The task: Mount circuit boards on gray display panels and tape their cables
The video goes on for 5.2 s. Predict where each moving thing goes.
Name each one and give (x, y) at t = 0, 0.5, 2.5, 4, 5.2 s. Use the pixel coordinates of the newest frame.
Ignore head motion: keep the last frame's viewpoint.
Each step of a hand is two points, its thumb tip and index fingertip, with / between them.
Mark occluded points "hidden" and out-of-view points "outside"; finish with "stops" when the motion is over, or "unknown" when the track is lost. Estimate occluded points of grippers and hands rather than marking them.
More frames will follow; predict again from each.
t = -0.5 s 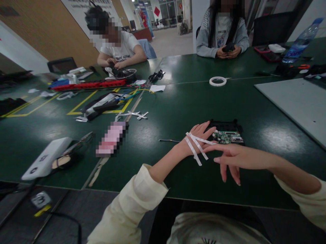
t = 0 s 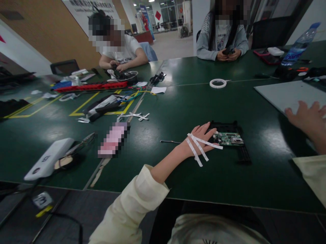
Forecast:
green circuit board in black bracket: (229, 139) (229, 139) (224, 134) (218, 125) (211, 122)
gray display panel: (302, 104) (305, 105) (306, 107) (262, 131) (222, 130)
white tape strip: (195, 152) (194, 151) (183, 174) stops
white tape strip: (206, 142) (206, 142) (199, 132) (189, 124) (185, 121)
white tape strip: (199, 146) (199, 147) (196, 139) (188, 133) (182, 129)
left hand: (218, 147)/(216, 130) (218, 147)/(216, 129) (215, 147)/(212, 130) (211, 137)/(208, 119) (202, 131)/(199, 116)
right hand: (288, 106)/(300, 102) (282, 111)/(294, 110) (279, 112)/(289, 111) (239, 150)/(235, 129) (217, 169)/(207, 162)

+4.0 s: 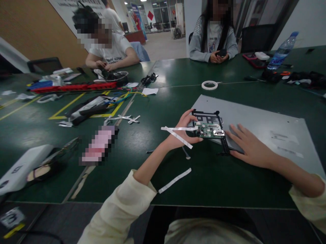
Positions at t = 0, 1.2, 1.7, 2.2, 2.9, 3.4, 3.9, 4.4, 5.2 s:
green circuit board in black bracket: (209, 129) (202, 126) (205, 128) stops
gray display panel: (251, 134) (213, 134) stops
white tape strip: (175, 180) (175, 180) (175, 180) (175, 180) (175, 180) (175, 180) (175, 180) (172, 182) (226, 120)
white tape strip: (179, 138) (174, 133) (181, 136) (180, 136) (180, 137) stops
left hand: (202, 141)/(199, 123) (194, 135)/(190, 120) (197, 138)/(195, 121) (197, 139)/(196, 119) (197, 139)/(197, 123) stops
right hand: (231, 153)/(226, 132) (208, 174)/(198, 167) (222, 133)/(216, 127) (217, 137)/(213, 126) (218, 135)/(215, 129) (218, 134)/(215, 128) (215, 142)/(208, 133) (184, 185)/(182, 177) (233, 118)/(230, 115)

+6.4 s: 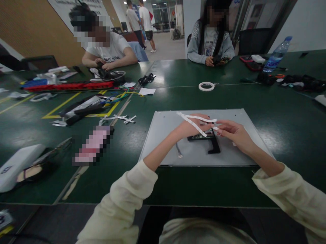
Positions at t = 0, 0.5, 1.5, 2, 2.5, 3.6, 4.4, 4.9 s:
white tape strip: (214, 127) (214, 124) (218, 115) (212, 121) (213, 143) hidden hidden hidden
white tape strip: (199, 118) (201, 110) (199, 125) (192, 104) (209, 123) (203, 144) (203, 145) (200, 142)
white tape strip: (195, 125) (197, 117) (193, 124) (187, 110) (203, 130) (198, 150) stops
left hand: (212, 127)/(212, 126) (209, 120)/(209, 122) (202, 141)/(212, 117) (207, 110)/(208, 99) (220, 129)/(219, 132) (211, 143)/(212, 143) (209, 142)/(208, 141) (211, 142)/(208, 141)
right hand: (219, 132)/(216, 124) (219, 127)/(219, 124) (225, 122)/(223, 118) (224, 124)/(222, 122) (220, 134)/(219, 132) (221, 141)/(220, 137) (221, 143)/(216, 137) (221, 148)/(214, 146)

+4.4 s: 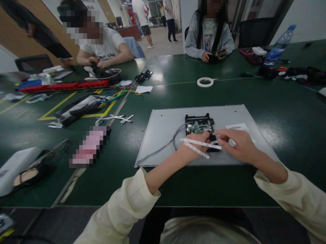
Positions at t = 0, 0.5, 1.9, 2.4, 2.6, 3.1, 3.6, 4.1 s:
white tape strip: (202, 144) (199, 141) (208, 118) stops
white tape strip: (197, 150) (196, 148) (189, 125) stops
left hand: (208, 141)/(206, 139) (209, 141)/(207, 140) (201, 119)/(206, 112) (203, 121)/(204, 115) stops
right hand: (220, 142)/(215, 136) (219, 147)/(213, 145) (217, 125)/(215, 124) (217, 127)/(213, 125) (218, 127)/(214, 125) (218, 129)/(214, 127) (222, 135)/(215, 131) (223, 133)/(217, 130)

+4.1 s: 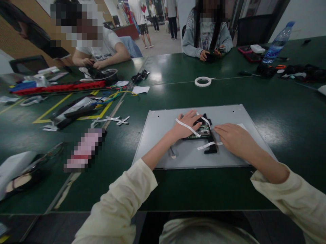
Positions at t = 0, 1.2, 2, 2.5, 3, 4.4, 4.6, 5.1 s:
white tape strip: (188, 127) (193, 127) (204, 129) (201, 125) (175, 129) (175, 132) (174, 131) (176, 130)
left hand: (201, 123)/(202, 116) (209, 124)/(208, 107) (195, 118)/(193, 108) (177, 141)/(174, 137) (171, 126)/(169, 127) (176, 125)/(171, 127) (174, 129)/(172, 127) (173, 127)/(178, 128)
right hand: (221, 135)/(214, 132) (214, 142)/(208, 131) (222, 138)/(216, 138) (214, 134)/(210, 132) (180, 138)/(178, 137) (181, 141)/(178, 139) (182, 140)/(179, 139) (181, 144)/(179, 143)

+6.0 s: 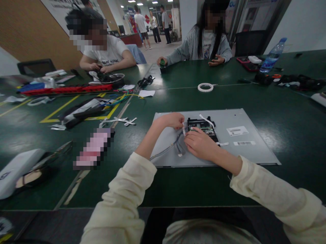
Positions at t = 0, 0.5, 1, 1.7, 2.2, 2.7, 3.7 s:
green circuit board in black bracket: (202, 127) (202, 127) (202, 127) (202, 127) (207, 124) stops
gray display panel: (206, 137) (206, 137) (206, 137) (206, 137) (213, 132) stops
white tape strip: (223, 144) (223, 144) (223, 144) (223, 144) (219, 136) (214, 137) (214, 137)
white tape strip: (208, 121) (208, 121) (208, 121) (208, 121) (213, 116) stops
white tape strip: (184, 129) (183, 129) (185, 129) (185, 129) (188, 122) stops
left hand: (181, 127)/(181, 128) (178, 120)/(179, 121) (186, 124)/(185, 126) (179, 120)/(181, 114) (169, 119)/(170, 117) stops
right hand: (187, 145)/(187, 145) (188, 145)/(186, 145) (182, 170)/(174, 153) (181, 166)/(172, 150) (182, 154)/(177, 137) (215, 123)/(215, 129) (217, 133)/(212, 122)

